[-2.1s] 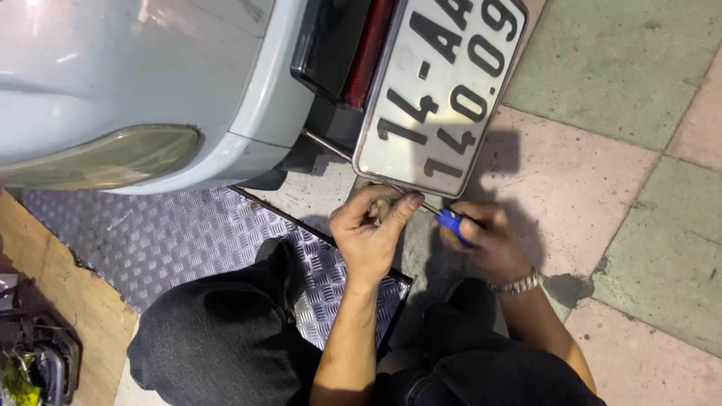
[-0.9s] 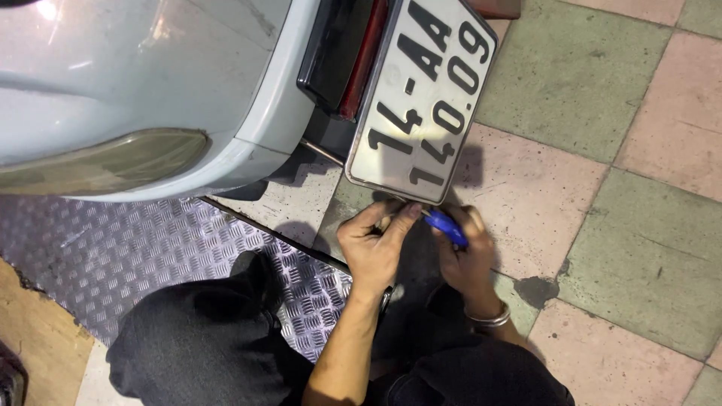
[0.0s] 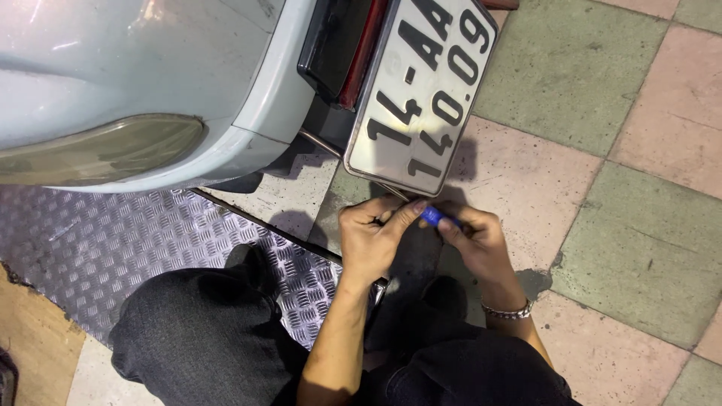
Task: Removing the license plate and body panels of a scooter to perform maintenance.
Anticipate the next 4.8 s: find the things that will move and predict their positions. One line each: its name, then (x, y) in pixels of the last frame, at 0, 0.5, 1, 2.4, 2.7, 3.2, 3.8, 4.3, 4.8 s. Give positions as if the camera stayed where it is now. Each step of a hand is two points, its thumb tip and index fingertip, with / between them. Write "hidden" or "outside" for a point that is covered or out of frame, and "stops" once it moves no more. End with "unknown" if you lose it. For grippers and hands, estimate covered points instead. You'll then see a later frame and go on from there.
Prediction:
long screwdriver with blue handle: (393, 189) (392, 186) (384, 185) (558, 143) outside outside outside outside (425, 12)
left hand: (428, 204)/(416, 207) (418, 200)/(413, 196) (407, 202)/(398, 199) (294, 189)/(313, 190) (403, 156)/(425, 175) (480, 100)/(494, 103) (468, 33)/(471, 35) outside (515, 36)/(496, 23)
right hand: (435, 221)/(428, 209) (419, 204)/(416, 200) (392, 222)/(403, 204) (567, 169)/(570, 169) outside outside outside outside outside

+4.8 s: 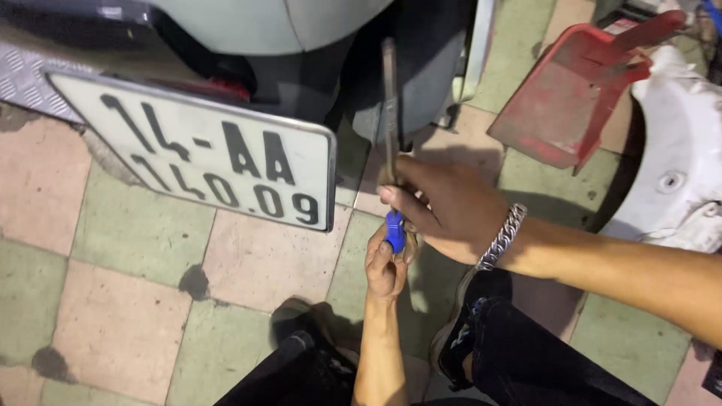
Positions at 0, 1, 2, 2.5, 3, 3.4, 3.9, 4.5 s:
long screwdriver with blue handle: (391, 152) (335, 154) (346, 151) (350, 161) (354, 156) (361, 146) (358, 156) (358, 156)
left hand: (389, 243)/(407, 224) (345, 235)/(354, 213) (365, 239)/(358, 218) (327, 232)/(361, 246) (327, 228)/(355, 235) (361, 231)/(379, 222) (320, 234)/(362, 210) (322, 235)/(366, 211)
right hand: (389, 184)/(386, 183) (330, 148)/(347, 171) (341, 205)/(359, 213) (340, 219)/(336, 216) (342, 233)/(362, 214) (342, 225)/(353, 210) (340, 232)/(359, 218) (336, 237)/(357, 214)

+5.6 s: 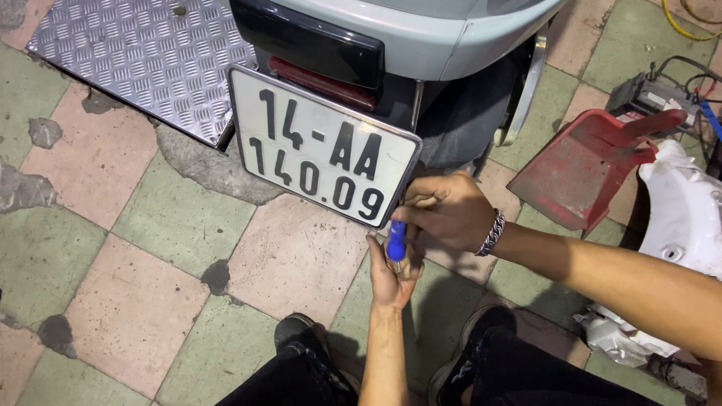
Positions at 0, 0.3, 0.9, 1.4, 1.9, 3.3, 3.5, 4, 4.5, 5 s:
long screwdriver with blue handle: (407, 180) (405, 178) (421, 183) (421, 184) (460, 152) (434, 139) (429, 138) (438, 141) (433, 139) (416, 136)
left hand: (369, 243)/(408, 233) (372, 236)/(407, 235) (439, 96)/(390, 80) (444, 131)/(430, 132) (415, 190)/(418, 211) (460, 221)/(437, 234) (453, 214)/(432, 227) (461, 219)/(434, 228) (446, 214)/(431, 218) (400, 195)/(416, 188)
right hand: (394, 208)/(403, 211) (397, 214)/(404, 220) (443, 209)/(432, 209) (415, 219)/(415, 202) (446, 170)/(477, 191) (447, 167)/(486, 188) (440, 165)/(476, 184) (448, 164)/(479, 186) (438, 160)/(471, 179) (426, 168)/(461, 178)

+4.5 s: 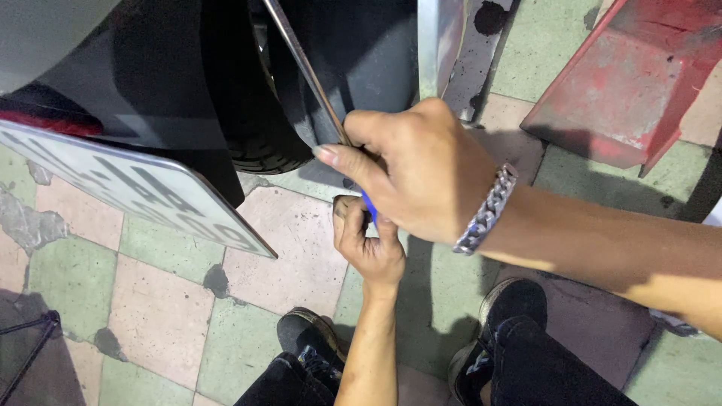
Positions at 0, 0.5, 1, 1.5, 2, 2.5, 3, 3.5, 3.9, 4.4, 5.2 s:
long screwdriver with blue handle: (329, 113) (322, 108) (331, 96) (343, 100) (346, 106) (347, 102) (344, 95) (324, 99) (303, 95) (293, 109) (305, 103)
left hand: (381, 212)/(379, 211) (336, 186)/(366, 167) (363, 160)/(379, 181) (350, 205)/(373, 191) (346, 183)/(385, 198) (364, 195)/(380, 234) (349, 203)/(396, 221) (355, 203)/(376, 174) (392, 195)/(383, 192) (366, 181)/(359, 188) (369, 176)/(358, 176)
right hand: (322, 151)/(382, 168) (316, 163)/(377, 164) (375, 201)/(385, 188) (361, 205)/(366, 186) (353, 195)/(362, 186) (349, 212)/(368, 206) (353, 201)/(369, 200) (355, 205)/(377, 197) (399, 166)/(348, 176) (337, 208)/(341, 207) (373, 181)/(351, 182)

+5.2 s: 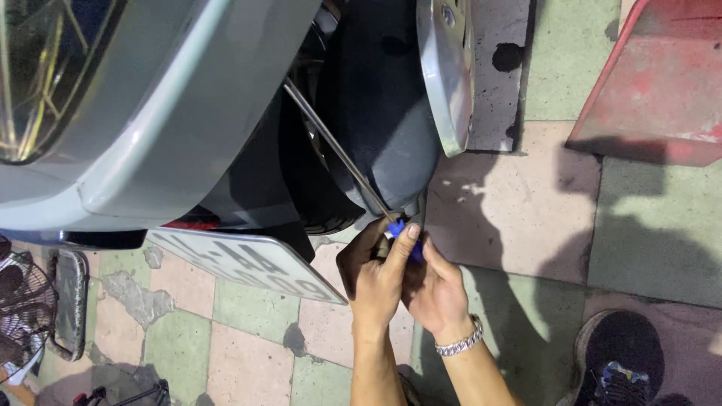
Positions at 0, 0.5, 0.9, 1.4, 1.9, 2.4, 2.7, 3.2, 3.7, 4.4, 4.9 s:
long screwdriver with blue handle: (354, 170) (363, 167) (358, 168) (362, 168) (363, 167) (364, 167) (361, 165) (356, 147) (359, 156) (375, 165) (374, 166)
left hand: (419, 223)/(409, 224) (444, 235)/(415, 230) (440, 224)/(421, 224) (433, 226)/(423, 222) (427, 229)/(426, 221) (428, 224)/(418, 219) (427, 223)/(416, 222) (420, 219)/(412, 225) (458, 242)/(433, 252) (428, 263)/(435, 246) (424, 224)/(445, 260)
right hand: (425, 226)/(405, 229) (453, 224)/(434, 261) (450, 221)/(431, 265) (449, 220)/(434, 259) (450, 216)/(429, 251) (421, 236)/(407, 226) (414, 238)/(416, 227) (338, 142)/(330, 126) (324, 139)/(341, 136) (315, 137)/(335, 139) (342, 138)/(324, 130)

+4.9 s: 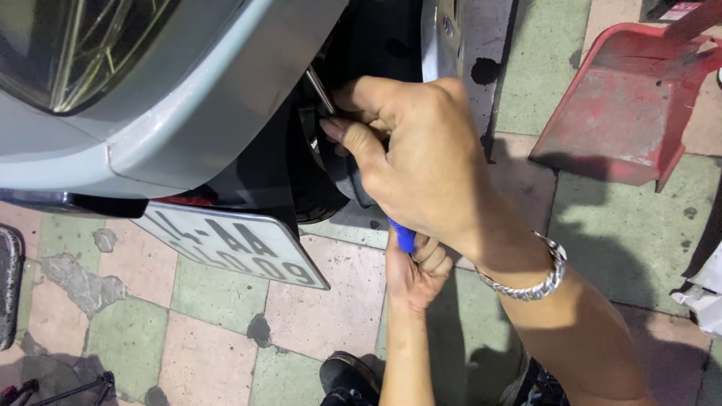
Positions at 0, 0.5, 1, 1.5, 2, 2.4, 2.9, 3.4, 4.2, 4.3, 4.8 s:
long screwdriver with blue handle: (355, 156) (374, 161) (357, 164) (356, 162) (351, 161) (354, 158) (347, 160) (341, 152) (339, 143) (330, 145) (333, 154)
left hand: (395, 217)/(412, 251) (416, 267)/(416, 220) (417, 257)/(429, 239) (402, 254)/(413, 229) (407, 246)/(405, 234) (407, 250)/(409, 232) (404, 249)/(413, 240) (407, 250)/(416, 246) (396, 242)/(416, 252) (377, 229)/(395, 262) (372, 246)/(394, 268)
right hand: (334, 122)/(318, 113) (319, 106)/(341, 98) (306, 129)/(333, 126) (307, 125)/(329, 120) (304, 127)/(318, 117) (309, 118)/(323, 108) (307, 120)/(332, 120) (312, 118)/(336, 114) (329, 112)/(329, 108) (335, 125)/(327, 131) (318, 125)/(352, 143)

